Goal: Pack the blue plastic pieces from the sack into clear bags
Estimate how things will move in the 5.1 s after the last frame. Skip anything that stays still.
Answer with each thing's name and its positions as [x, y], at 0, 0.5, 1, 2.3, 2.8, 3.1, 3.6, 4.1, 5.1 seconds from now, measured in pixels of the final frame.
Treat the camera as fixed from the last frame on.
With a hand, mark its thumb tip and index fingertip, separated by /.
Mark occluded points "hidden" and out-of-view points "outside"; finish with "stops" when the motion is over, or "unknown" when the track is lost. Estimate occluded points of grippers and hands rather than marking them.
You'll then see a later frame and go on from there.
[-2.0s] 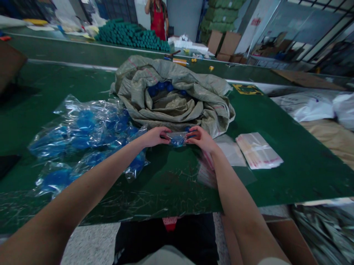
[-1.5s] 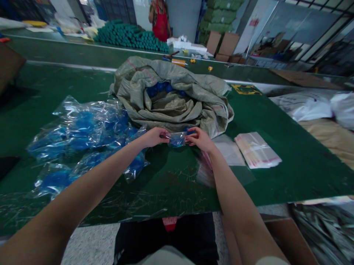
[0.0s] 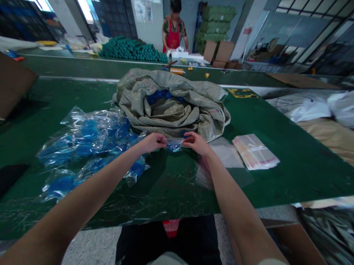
clear bag containing a blue piece: [174, 146] [174, 146] [175, 146] [151, 155] [151, 155] [151, 155] [151, 155] [151, 155] hidden
clear self-seal plastic bag: [225, 153] [225, 153] [225, 153] [219, 155] [221, 155] [217, 151] [187, 131] [188, 134] [188, 138]
left hand: [169, 147]/[168, 144] [169, 147]/[166, 145] [168, 147]/[167, 145] [210, 153]/[207, 153] [213, 156]/[208, 156] [207, 139]/[205, 146] [181, 123]/[179, 132] [179, 126]/[179, 132] [187, 140]/[186, 138]
right hand: [183, 145]/[184, 136] [181, 147]/[181, 138] [182, 147]/[182, 139] [265, 109]/[257, 114] [248, 106]/[238, 117] [245, 111]/[237, 122] [196, 131]/[196, 126] [197, 132]/[197, 131] [187, 133]/[187, 135]

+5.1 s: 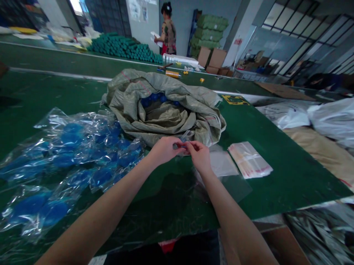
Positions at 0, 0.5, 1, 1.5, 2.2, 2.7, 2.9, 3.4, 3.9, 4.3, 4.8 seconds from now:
clear self-seal plastic bag: [185, 146] [182, 142] [175, 134] [171, 133] [176, 133] [175, 137] [175, 136] [158, 149] [172, 146] [175, 148] [175, 144]
round blue plastic piece: [182, 143] [182, 143] [182, 143] [182, 143] [182, 143] [182, 143] [182, 143] [182, 143] [196, 135] [186, 149] [183, 151]
left hand: [185, 149]/[183, 147] [183, 149]/[183, 147] [172, 137]/[169, 136] [167, 135]/[166, 136] [169, 137]/[169, 138] [171, 134]/[169, 138] [170, 133]/[168, 138] [165, 137]/[165, 138] [175, 140]/[171, 141] [176, 141]/[172, 143] [178, 144]/[174, 146]
right hand: [185, 142]/[185, 144] [181, 147]/[182, 147] [179, 134]/[180, 134] [174, 134]/[175, 129] [181, 131]/[178, 127] [182, 130]/[179, 131] [184, 131]/[179, 131] [186, 134]/[186, 136] [195, 141]/[196, 136] [187, 155]/[188, 146] [183, 156]/[183, 149]

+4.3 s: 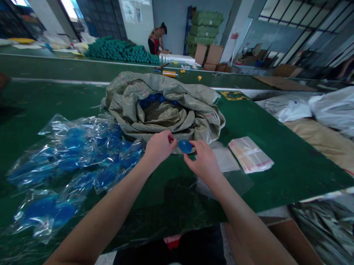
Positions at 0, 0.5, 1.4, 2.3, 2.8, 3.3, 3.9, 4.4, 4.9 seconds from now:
clear self-seal plastic bag: [175, 146] [175, 143] [174, 144] [180, 146] [183, 150] [177, 141] [174, 145] [180, 152] [174, 149]
round blue plastic piece: [185, 146] [181, 150] [184, 154] [185, 152] [184, 152] [173, 137] [164, 150] [171, 159] [169, 156]
left hand: [175, 140]/[172, 142] [177, 143]/[174, 145] [180, 154]/[177, 156] [180, 155]/[176, 155] [179, 151]/[176, 152] [169, 135]/[170, 141] [168, 134]/[167, 141] [183, 147]/[184, 139] [178, 140]/[182, 138]
right hand: [187, 152]/[187, 144] [183, 154]/[183, 147] [184, 158]/[185, 152] [183, 156]/[187, 148] [191, 151]/[189, 154] [185, 126]/[185, 131] [185, 125]/[186, 131] [189, 135]/[191, 142] [180, 137]/[180, 141]

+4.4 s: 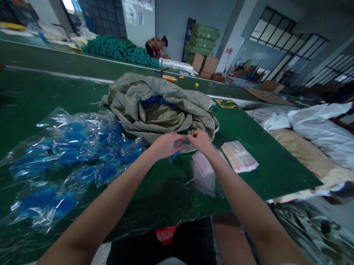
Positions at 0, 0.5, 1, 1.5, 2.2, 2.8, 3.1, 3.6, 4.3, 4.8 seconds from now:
clear self-seal plastic bag: [180, 150] [176, 147] [171, 143] [173, 142] [173, 143] [176, 143] [178, 144] stops
round blue plastic piece: [175, 154] [174, 151] [168, 146] [171, 146] [173, 147] [175, 146] [176, 147] stops
left hand: [184, 146]/[184, 139] [181, 139]/[183, 138] [171, 128]/[171, 133] [170, 128]/[170, 132] [166, 128]/[167, 130] [178, 133]/[179, 134] [179, 136]/[180, 136] [179, 137]/[179, 138] [178, 135]/[179, 135] [179, 138]/[180, 138]
right hand: [189, 135]/[190, 142] [182, 136]/[182, 139] [180, 139]/[180, 141] [181, 134]/[181, 137] [182, 132]/[181, 135] [182, 134]/[180, 136] [182, 136]/[179, 138] [182, 138]/[179, 140] stops

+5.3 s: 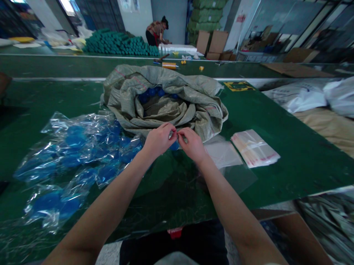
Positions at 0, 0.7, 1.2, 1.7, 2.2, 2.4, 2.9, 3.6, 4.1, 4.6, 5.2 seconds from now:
left hand: [175, 134]/[176, 133] [178, 133]/[179, 134] [174, 129]/[175, 130] [160, 118]/[162, 121] [156, 118]/[154, 121] [172, 132]/[170, 127] [168, 130]/[167, 130] [166, 136]/[166, 135] [162, 138]/[167, 137] stops
right hand: [179, 135]/[176, 137] [180, 135]/[177, 137] [183, 134]/[182, 136] [181, 131]/[182, 133] [187, 126]/[187, 129] [185, 125]/[186, 128] [181, 131]/[183, 131] [181, 135]/[182, 134] [184, 137]/[181, 136] [183, 139]/[181, 140] [180, 139]/[180, 137]

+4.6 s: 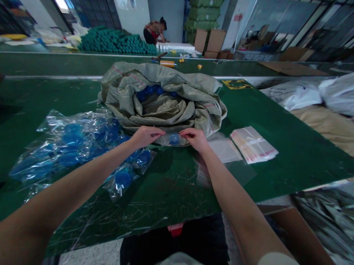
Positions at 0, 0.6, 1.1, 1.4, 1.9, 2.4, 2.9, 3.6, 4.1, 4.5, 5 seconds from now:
left hand: [161, 136]/[166, 135] [161, 135]/[166, 135] [159, 134]/[165, 132] [175, 142]/[172, 132] [173, 142]/[171, 134] [171, 142]/[170, 134] [169, 140]/[167, 131] [171, 140]/[165, 142] [167, 136]/[161, 136] stops
right hand: [183, 136]/[180, 137] [180, 136]/[179, 134] [180, 136]/[179, 133] [180, 136]/[180, 133] [180, 142]/[180, 128] [177, 141]/[177, 134] [180, 140]/[180, 134] [182, 139]/[180, 137] [181, 135]/[180, 134] [179, 136]/[181, 135] [182, 134]/[185, 132]

